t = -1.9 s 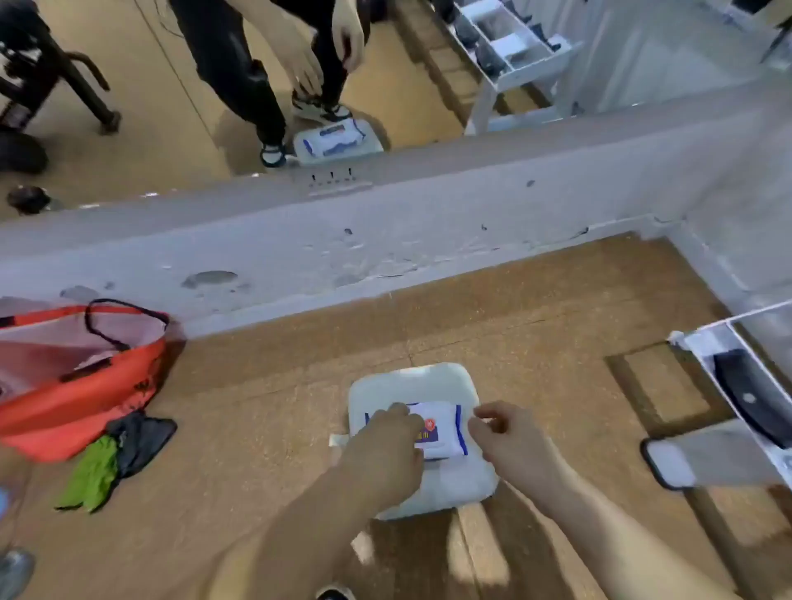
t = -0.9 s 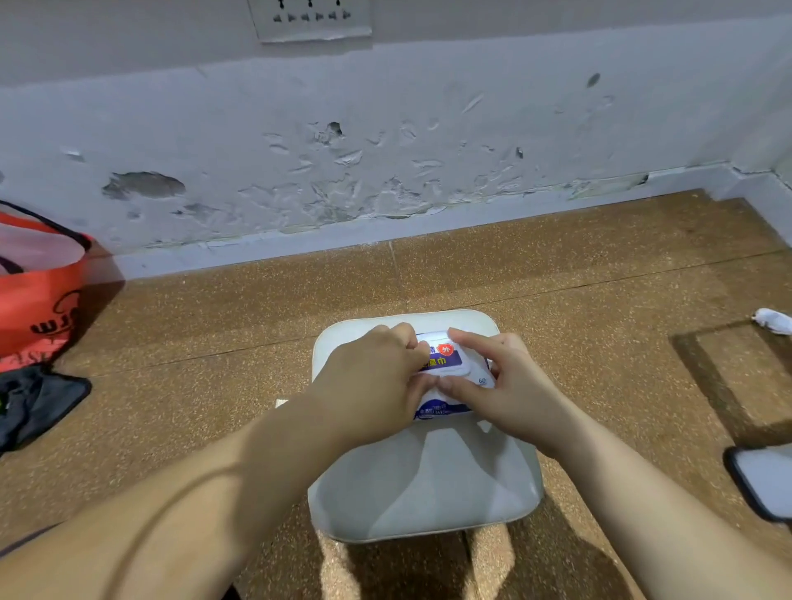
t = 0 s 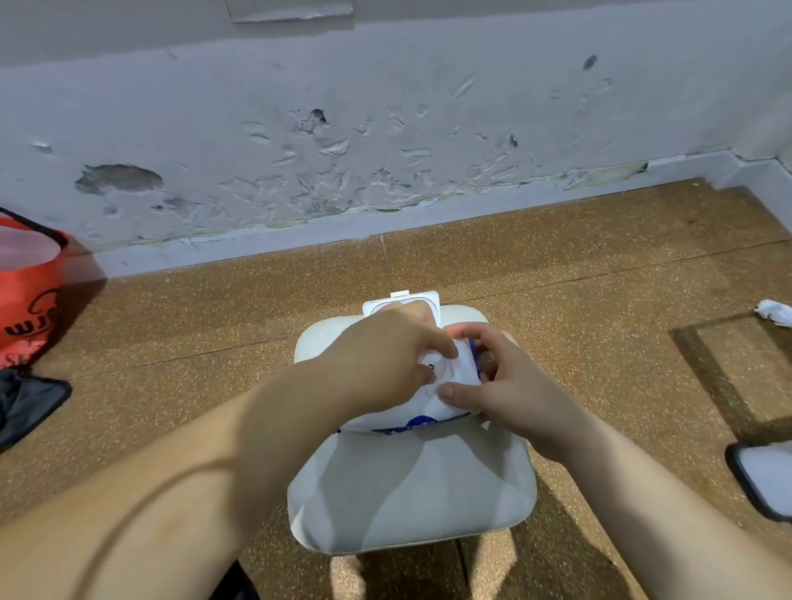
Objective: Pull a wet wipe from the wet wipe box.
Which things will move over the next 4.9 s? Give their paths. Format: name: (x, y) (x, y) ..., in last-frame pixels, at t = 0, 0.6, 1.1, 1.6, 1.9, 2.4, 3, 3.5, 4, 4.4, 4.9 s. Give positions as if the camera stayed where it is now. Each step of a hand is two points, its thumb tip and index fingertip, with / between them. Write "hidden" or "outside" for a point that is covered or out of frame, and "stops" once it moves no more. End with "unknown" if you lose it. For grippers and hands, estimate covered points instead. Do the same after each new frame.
white and blue wet wipe pack: (418, 386) (417, 391) (416, 389) (414, 389) (413, 390) (410, 386) (410, 388) (396, 399) (376, 418) (366, 434) (414, 413)
left hand: (437, 368)/(456, 353) (442, 371)/(440, 372) (445, 368)/(442, 371) (432, 361)/(436, 355) (426, 356)/(431, 367) (416, 353)/(422, 361) (424, 356)/(421, 364) (427, 370)/(428, 372) (383, 375)/(383, 381) (373, 393)/(382, 398) (403, 367)/(434, 368)
right hand: (441, 390)/(442, 335) (455, 365)/(441, 335) (453, 357)/(465, 348) (457, 359)/(461, 351) (459, 353)/(465, 350) (455, 341)/(468, 320) (455, 339)/(467, 320) (451, 357)/(450, 315) (429, 344)/(442, 373) (432, 349)/(435, 380) (476, 332)/(476, 354)

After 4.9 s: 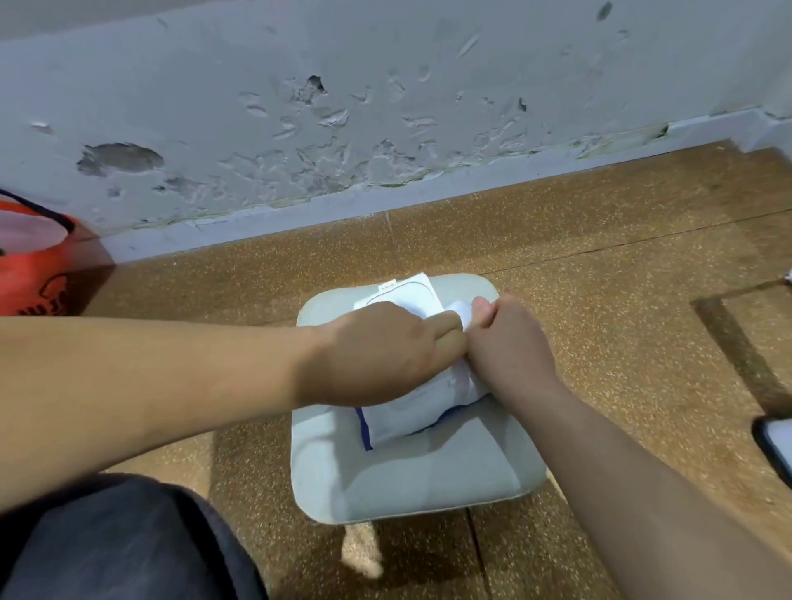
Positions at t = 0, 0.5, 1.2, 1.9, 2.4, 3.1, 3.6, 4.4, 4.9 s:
white and blue wet wipe pack: (418, 384) (416, 370) (412, 356) (419, 346) (417, 348) (417, 344) (425, 331) (406, 328) (406, 328)
white wet wipe: hidden hidden hidden hidden hidden hidden hidden (434, 283) (432, 266)
left hand: (406, 334)/(437, 334) (364, 366)/(396, 369) (324, 342)/(394, 333) (404, 328)/(405, 334) (417, 337)/(409, 339) (407, 339)/(415, 327) (396, 331)/(417, 314) (399, 285)/(403, 284) (427, 245)/(451, 269)
right hand: (482, 299)/(483, 322) (482, 301)/(478, 321) (492, 298)/(488, 318) (488, 292)/(490, 313) (434, 360)/(430, 318) (428, 352)/(424, 319) (412, 355)/(408, 308) (414, 310)/(430, 315) (447, 268)/(461, 268)

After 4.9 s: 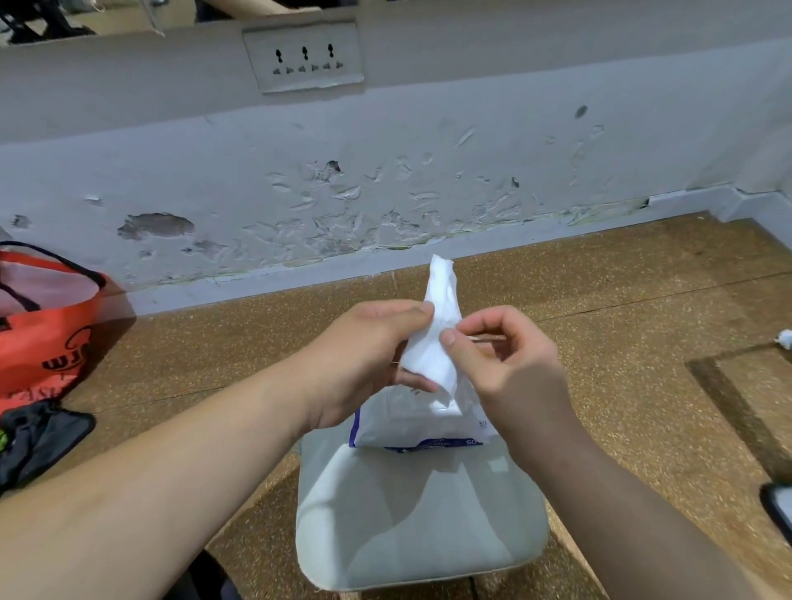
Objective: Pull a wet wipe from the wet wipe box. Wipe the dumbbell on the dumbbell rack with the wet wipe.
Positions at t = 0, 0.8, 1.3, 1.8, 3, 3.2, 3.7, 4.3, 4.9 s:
white wet wipe: (434, 334) outside hidden hidden hidden hidden hidden hidden hidden
left hand: (429, 316)/(451, 337) outside unknown
right hand: (448, 336)/(461, 336) outside unknown

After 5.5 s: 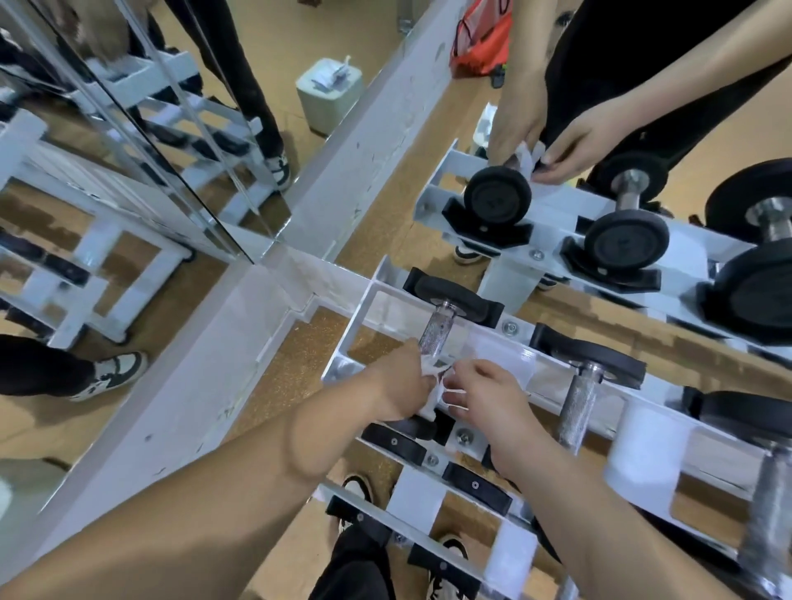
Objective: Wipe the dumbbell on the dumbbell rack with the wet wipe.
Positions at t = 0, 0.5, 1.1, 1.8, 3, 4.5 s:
white wet wipe: (432, 381) (437, 318) (426, 342) (413, 364) (475, 361) (595, 396)
left hand: (430, 374)/(418, 357) (443, 357)/(434, 329) (387, 359)/(410, 341) (363, 373)/(380, 352) (466, 344)/(465, 344) (601, 405)/(568, 398)
right hand: (456, 364)/(444, 370) (456, 334)/(433, 343) (432, 353)/(442, 340) (409, 347)/(441, 361) (530, 322)/(456, 352) (650, 458)/(629, 445)

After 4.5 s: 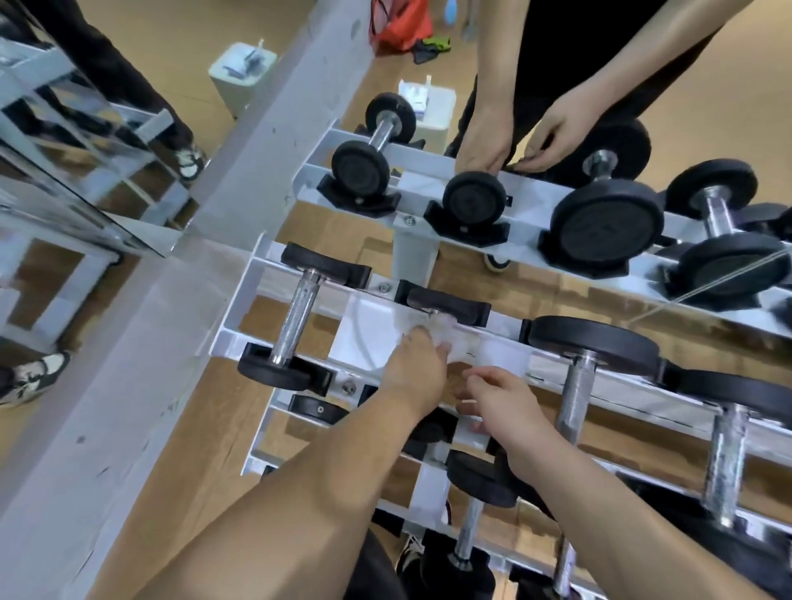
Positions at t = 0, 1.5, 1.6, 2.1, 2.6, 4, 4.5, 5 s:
white wet wipe: (443, 336) (435, 350) (427, 370) (432, 336) (431, 331) (306, 476) (358, 419) (375, 391)
left hand: (444, 343)/(425, 342) (441, 359)/(424, 362) (426, 383)/(403, 376) (425, 346)/(427, 348) (446, 343)/(431, 352) (306, 493)/(307, 500) (353, 422)/(352, 429) (366, 394)/(365, 396)
right hand: (472, 378)/(459, 371) (462, 342)/(450, 347) (457, 345)/(446, 352) (463, 363)/(456, 366) (471, 367)/(459, 366) (383, 478)/(385, 504) (396, 396)/(400, 410) (420, 392)/(416, 379)

